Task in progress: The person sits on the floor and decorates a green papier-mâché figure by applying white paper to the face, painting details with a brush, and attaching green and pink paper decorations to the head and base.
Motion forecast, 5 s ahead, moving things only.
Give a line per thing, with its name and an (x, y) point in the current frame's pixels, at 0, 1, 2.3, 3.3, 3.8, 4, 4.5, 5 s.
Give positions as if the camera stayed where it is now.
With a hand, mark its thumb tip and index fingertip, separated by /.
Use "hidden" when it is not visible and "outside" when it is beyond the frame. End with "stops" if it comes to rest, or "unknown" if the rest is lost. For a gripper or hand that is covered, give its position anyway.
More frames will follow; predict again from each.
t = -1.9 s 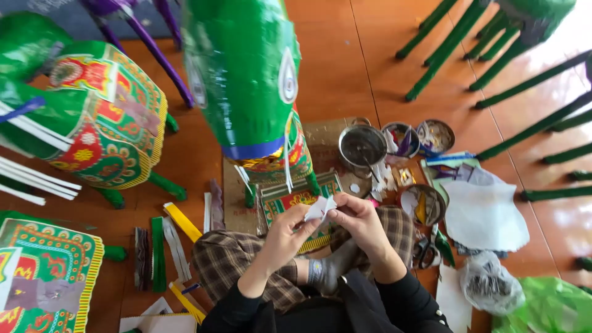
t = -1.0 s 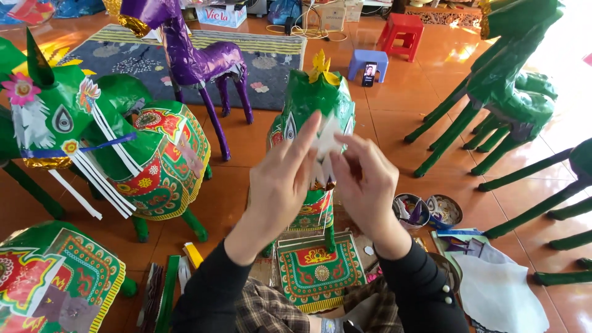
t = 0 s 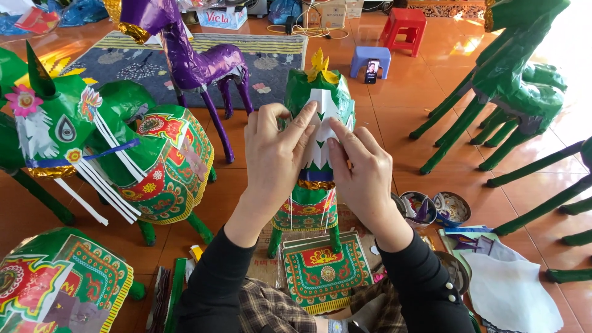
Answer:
left hand: (312, 122)/(317, 102) (304, 209)/(305, 166) (284, 163)/(291, 134) (301, 154)/(308, 114) (284, 157)/(289, 113) (294, 202)/(301, 163) (298, 217)/(289, 175) (268, 242)/(262, 238)
right hand: (334, 139)/(332, 120) (356, 200)/(342, 156) (352, 130)/(359, 93) (332, 111)/(353, 69) (359, 127)/(363, 88) (344, 188)/(336, 161) (393, 198)/(388, 172) (369, 270)/(370, 271)

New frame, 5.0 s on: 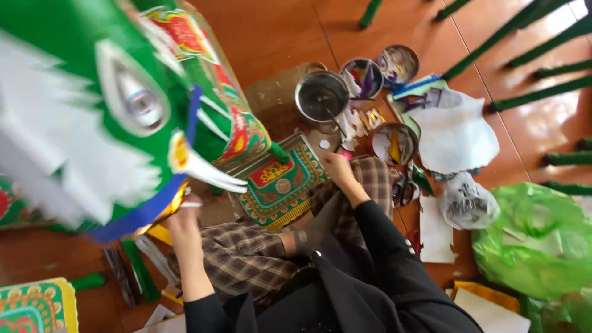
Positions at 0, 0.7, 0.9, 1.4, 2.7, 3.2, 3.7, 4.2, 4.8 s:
left hand: (193, 196)/(186, 190) (215, 212)/(218, 203) (205, 208)/(210, 200) (122, 237)/(63, 146) (95, 217)/(70, 105) (105, 215)/(75, 110) (95, 214)/(50, 99) (106, 205)/(60, 102) (110, 204)/(67, 102)
right hand: (323, 161)/(324, 161) (321, 151)/(319, 150) (320, 151)/(321, 148) unknown

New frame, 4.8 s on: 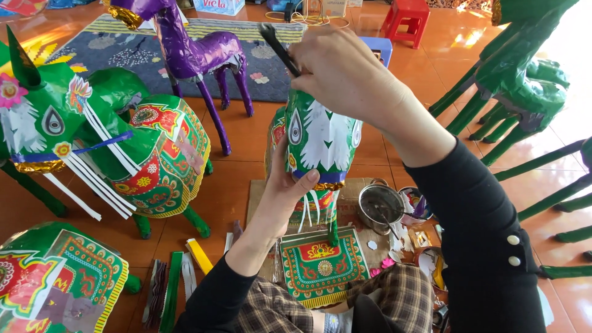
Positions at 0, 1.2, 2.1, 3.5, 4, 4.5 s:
green papier-mâché horse with yellow crest: (316, 157) (313, 150) (258, 176) (271, 168) stops
black pen-like craft tool: (280, 51) (398, 121) (375, 245) stops
pointed green paper ear: hidden hidden hidden hidden (489, 299) (487, 286)
left hand: (313, 173)/(292, 134) (298, 205)/(269, 148) (294, 233)/(283, 227) (326, 286)/(323, 298) (323, 288)/(321, 294) (322, 287)/(321, 286)
right hand: (296, 78)/(311, 78) (392, 142)/(387, 133) (327, 239)/(333, 217) (471, 322)/(467, 319) (473, 316)/(474, 319) (489, 308)/(488, 307)

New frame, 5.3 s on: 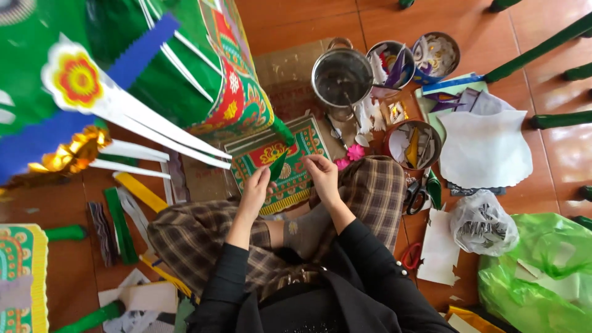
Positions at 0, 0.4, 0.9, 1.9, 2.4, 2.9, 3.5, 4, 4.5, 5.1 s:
wooden glue stick with white tip: (351, 105) (351, 105) (351, 105) (343, 102) (325, 104) (326, 102) (332, 89) (323, 167) (313, 181) (298, 182)
pointed green paper ear: (278, 166) (281, 184) (281, 187) (282, 193) (278, 187) (273, 179) (266, 181) (258, 174) (256, 180) (259, 189)
pointed green paper ear: (350, 182) (289, 182) (287, 190) (282, 208) (282, 208) (282, 208) (282, 208) (282, 208) (282, 208) hidden
left hand: (269, 169)/(270, 166) (280, 183)/(282, 179) (252, 191)/(258, 183) (278, 195)/(281, 190) (273, 187)/(279, 182) (267, 182)/(273, 179) (269, 191)/(265, 179) (259, 188)/(252, 172) (259, 193)/(252, 176) (266, 198)/(258, 179)
right hand: (305, 161)/(301, 159) (284, 178)/(280, 178) (299, 177)/(299, 177) (352, 124)/(350, 124) (331, 133)/(333, 124) (336, 127)/(333, 124) (339, 122)/(339, 117) (357, 197)/(350, 186) (356, 209)/(345, 202) (342, 206)/(328, 199)

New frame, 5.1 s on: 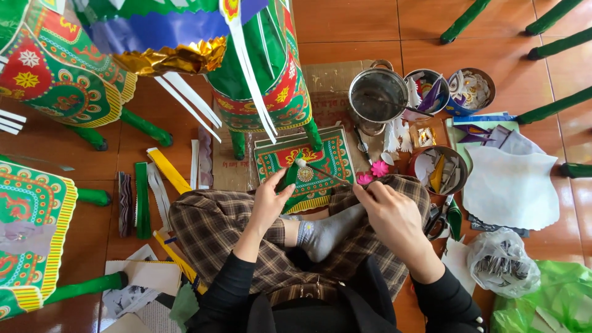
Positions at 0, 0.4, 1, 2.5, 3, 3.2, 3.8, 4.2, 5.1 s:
wooden glue stick with white tip: (327, 175) (385, 115) (401, 121) stops
pointed green paper ear: (290, 176) (294, 179) (303, 189) (304, 184) (307, 190) (308, 192) (296, 179) stops
small gold foil piece: hidden hidden (433, 132) hidden hidden hidden (320, 174) (310, 175) (314, 173)
left hand: (294, 186)/(290, 167) (296, 189)/(292, 172) (303, 196)/(300, 184) (307, 193)/(300, 181) (310, 202)/(311, 193) (306, 203)/(308, 195) (296, 190)/(298, 182) stops
right hand: (371, 201)/(358, 192) (402, 147)/(399, 141) (445, 130)/(440, 132) (400, 145)/(401, 139) (317, 190)/(317, 187) (315, 194)/(316, 187) (326, 176)/(322, 170) stops

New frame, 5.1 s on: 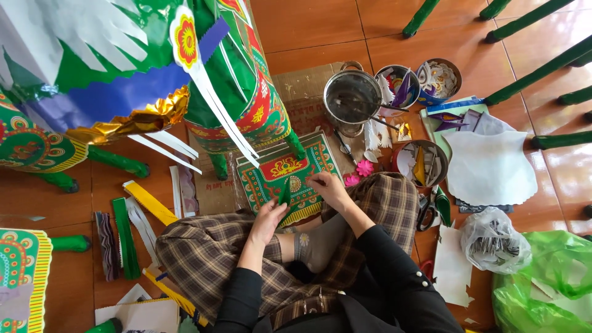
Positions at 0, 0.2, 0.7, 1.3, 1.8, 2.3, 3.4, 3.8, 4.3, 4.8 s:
pointed green paper ear: (285, 192) (275, 191) (285, 195) (289, 199) (287, 203) (288, 202) (265, 188) (262, 193) (260, 188) (260, 188)
pointed green paper ear: hidden hidden hidden hidden hidden hidden hidden hidden (295, 203) (284, 195)
left hand: (287, 205)/(288, 194) (280, 203)/(281, 192) (289, 206)/(290, 195) (293, 208)/(292, 197) (293, 203)/(294, 201) (292, 202)/(293, 204) (263, 191)/(264, 188) (280, 205)/(272, 200) (292, 210)/(292, 205) (285, 198)/(287, 195)
right hand: (310, 183)/(308, 182) (309, 185)/(307, 182) (294, 192)/(296, 193) (292, 198)/(296, 192) (293, 200)/(298, 170) (294, 200)/(298, 171) (306, 183)/(312, 157) (300, 195)/(298, 172) (296, 209)/(294, 200) (327, 149)/(330, 153)

